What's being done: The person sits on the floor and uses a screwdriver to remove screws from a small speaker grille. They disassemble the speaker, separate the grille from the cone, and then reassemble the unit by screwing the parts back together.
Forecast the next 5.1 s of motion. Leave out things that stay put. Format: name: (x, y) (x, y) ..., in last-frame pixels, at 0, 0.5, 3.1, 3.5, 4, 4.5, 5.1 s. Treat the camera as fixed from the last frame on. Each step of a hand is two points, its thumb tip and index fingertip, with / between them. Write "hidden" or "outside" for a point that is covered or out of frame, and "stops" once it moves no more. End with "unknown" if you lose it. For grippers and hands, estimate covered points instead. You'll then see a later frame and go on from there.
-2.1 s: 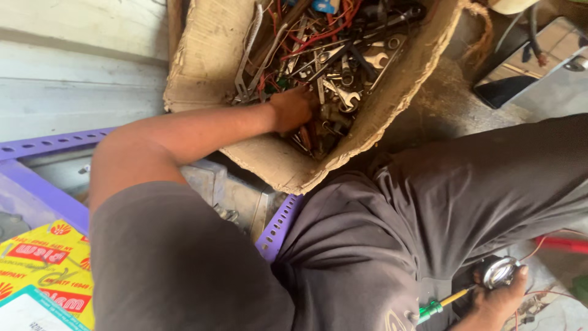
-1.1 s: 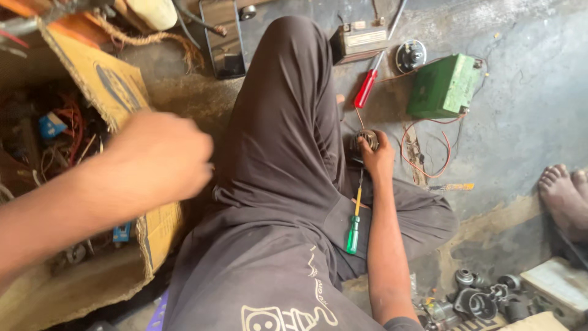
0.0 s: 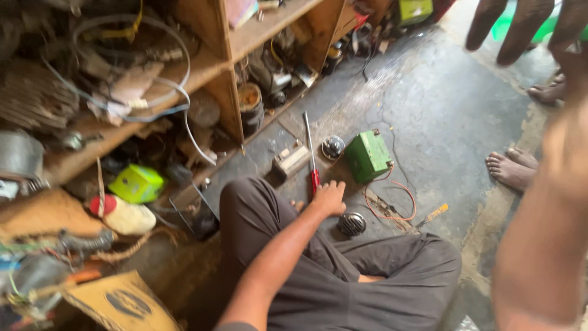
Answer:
round horn speaker with chrome slotted grille: hidden hidden (415, 144) (387, 287) (301, 235) (329, 244) (348, 256)
round chrome and black horn speaker: (351, 224) (351, 224) (349, 163) (351, 171) hidden hidden hidden
long red-handled screwdriver: (313, 169) (313, 169) (313, 169) (313, 169) (302, 177) (432, 326) outside
left hand: (345, 205)/(343, 183) (357, 198)/(352, 184) (355, 161)/(360, 153) (356, 175)/(357, 163) (286, 211)/(313, 211) (327, 227)/(327, 228) (352, 268)/(354, 249)
right hand: (558, 77)/(554, 72) (399, 102)/(403, 93) (408, 167)/(411, 162) (379, 280)/(382, 277) (294, 200)/(306, 185) outside/(413, 326) outside

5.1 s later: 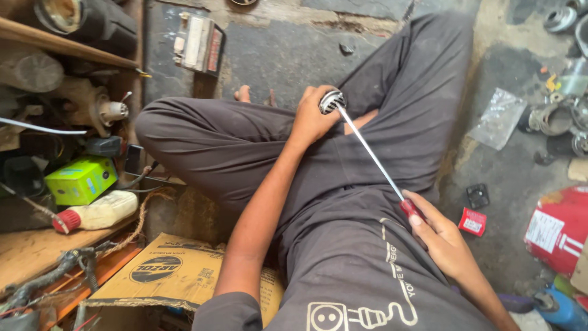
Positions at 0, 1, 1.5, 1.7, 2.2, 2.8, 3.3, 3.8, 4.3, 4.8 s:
round horn speaker with chrome slotted grille: (331, 102) (341, 102) (342, 102) (343, 103) (341, 104) (337, 98) (337, 99) (335, 100) (335, 102) (322, 91)
long red-handled screwdriver: (397, 191) (406, 182) (414, 180) (419, 178) (418, 168) (435, 127) (430, 109) (430, 88) (416, 90) (433, 98)
left hand: (341, 111)/(334, 89) (354, 105)/(347, 93) (352, 106)/(350, 94) (352, 109)/(350, 97) (350, 107)/(348, 97) (351, 99)/(343, 92) (352, 98)/(342, 92) (351, 96)/(341, 91) (351, 96)/(339, 90) (325, 76)/(318, 67)
right hand: (414, 219)/(407, 195) (424, 209)/(411, 190) (439, 197)/(413, 196) (443, 191)/(423, 189) (437, 185)/(435, 172) (526, 125)/(531, 122) (509, 110)/(526, 93) (403, 76)/(412, 62) (396, 80)/(406, 62) (427, 58)/(420, 62)

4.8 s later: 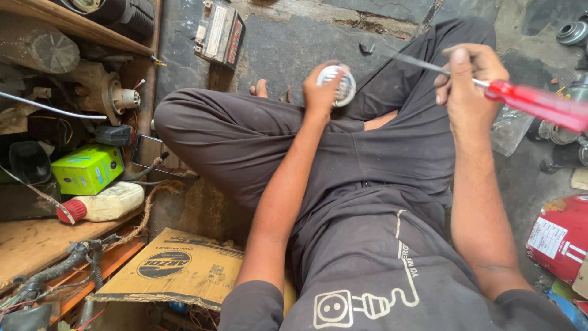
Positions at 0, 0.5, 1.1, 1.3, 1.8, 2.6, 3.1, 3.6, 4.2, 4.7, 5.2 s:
round horn speaker with chrome slotted grille: (337, 85) (350, 92) (354, 96) (353, 96) (353, 96) (358, 98) (359, 98) (349, 92) (347, 93) stops
long red-handled screwdriver: (480, 84) (477, 121) (371, 121) (379, 122) (428, 175) (441, 176) (437, 176) (458, 135) (467, 97) (463, 91) (459, 94)
left hand: (341, 71)/(334, 62) (361, 96)/(343, 83) (367, 100)/(357, 86) (367, 98)/(355, 85) (364, 94)/(356, 86) (367, 96)/(359, 88) (368, 99)/(361, 88) (362, 90)/(351, 83) (360, 89)/(347, 84) stops
right hand: (457, 51)/(447, 55) (448, 127)/(458, 98) (381, 157)/(395, 130) (388, 147)/(391, 124) (442, 202)/(439, 178) (464, 194)/(444, 180) (461, 186)/(439, 185) (518, 139)/(525, 119) (472, 98)/(480, 86) (430, 88)/(436, 80) (420, 78)/(427, 67)

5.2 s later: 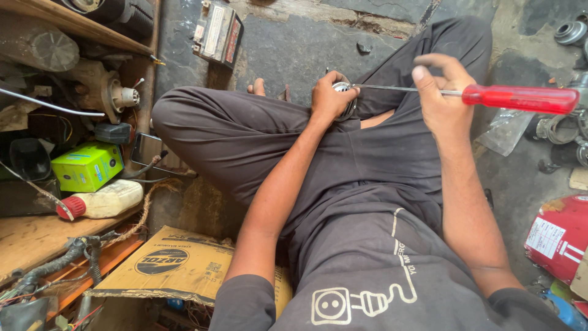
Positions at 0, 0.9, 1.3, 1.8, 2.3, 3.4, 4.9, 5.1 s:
round horn speaker with chrome slotted grille: (344, 96) (339, 93) (338, 84) (341, 88) (345, 90) (348, 91) (336, 90) (335, 92)
long red-handled screwdriver: (455, 93) (483, 75) (483, 102) (439, 174) (409, 181) (413, 175) (427, 88) (421, 81)
left hand: (357, 89)/(344, 85) (350, 78)/(334, 65) (347, 81)/(332, 67) (354, 89)/(340, 77) (359, 90)/(347, 81) (358, 91)/(348, 77) (347, 83)/(330, 78) (347, 85)/(331, 79)
right hand: (416, 76)/(423, 65) (455, 63)/(448, 69) (451, 100)/(453, 92) (474, 195)/(440, 166) (423, 208)/(420, 185) (422, 192)/(421, 177) (405, 79)/(412, 66) (395, 80)/(407, 64)

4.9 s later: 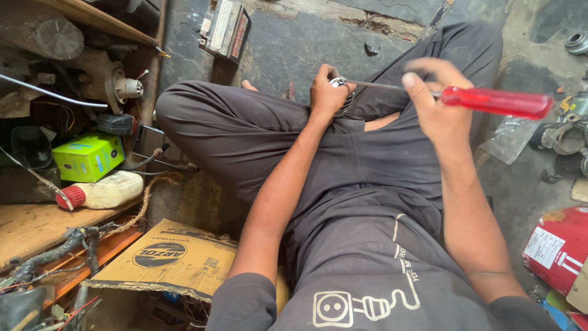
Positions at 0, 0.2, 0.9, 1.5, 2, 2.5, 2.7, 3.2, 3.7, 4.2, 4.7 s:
round horn speaker with chrome slotted grille: (341, 91) (340, 93) (341, 93) (334, 80) (348, 87) (348, 90) (348, 89) (350, 90) (353, 93) stops
long red-handled screwdriver: (434, 94) (428, 86) (430, 97) (461, 95) (422, 174) (407, 179) (406, 180) (407, 181) (421, 180) (422, 181) (437, 175)
left hand: (353, 84)/(336, 78) (353, 86)/(336, 80) (352, 85)/(337, 75) (342, 70)/(330, 67) (362, 89)/(352, 78) (361, 93)/(351, 82) (360, 93)/(352, 82) (361, 93)/(353, 83) (362, 95)/(357, 84) (361, 99)/(358, 86) (361, 103)/(355, 85)
right hand: (411, 83)/(419, 71) (401, 84)/(414, 69) (395, 80)/(406, 64) (473, 130)/(485, 99) (434, 199)/(429, 178) (423, 202)/(412, 185) (423, 202)/(412, 185) (425, 202)/(414, 186) (445, 194)/(420, 185) (437, 194)/(424, 180) (467, 199)/(447, 182)

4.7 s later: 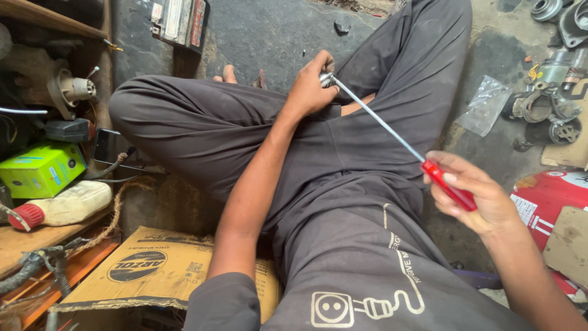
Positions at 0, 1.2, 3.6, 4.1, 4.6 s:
round horn speaker with chrome slotted grille: (327, 80) (334, 82) hidden (204, 3) (345, 62)
long red-handled screwdriver: (417, 154) (414, 151) hidden hidden (523, 52)
right hand: (448, 176)/(427, 161) (435, 171)/(445, 145) (428, 141)/(445, 135) (439, 140)/(456, 132) (323, 78)/(317, 68)

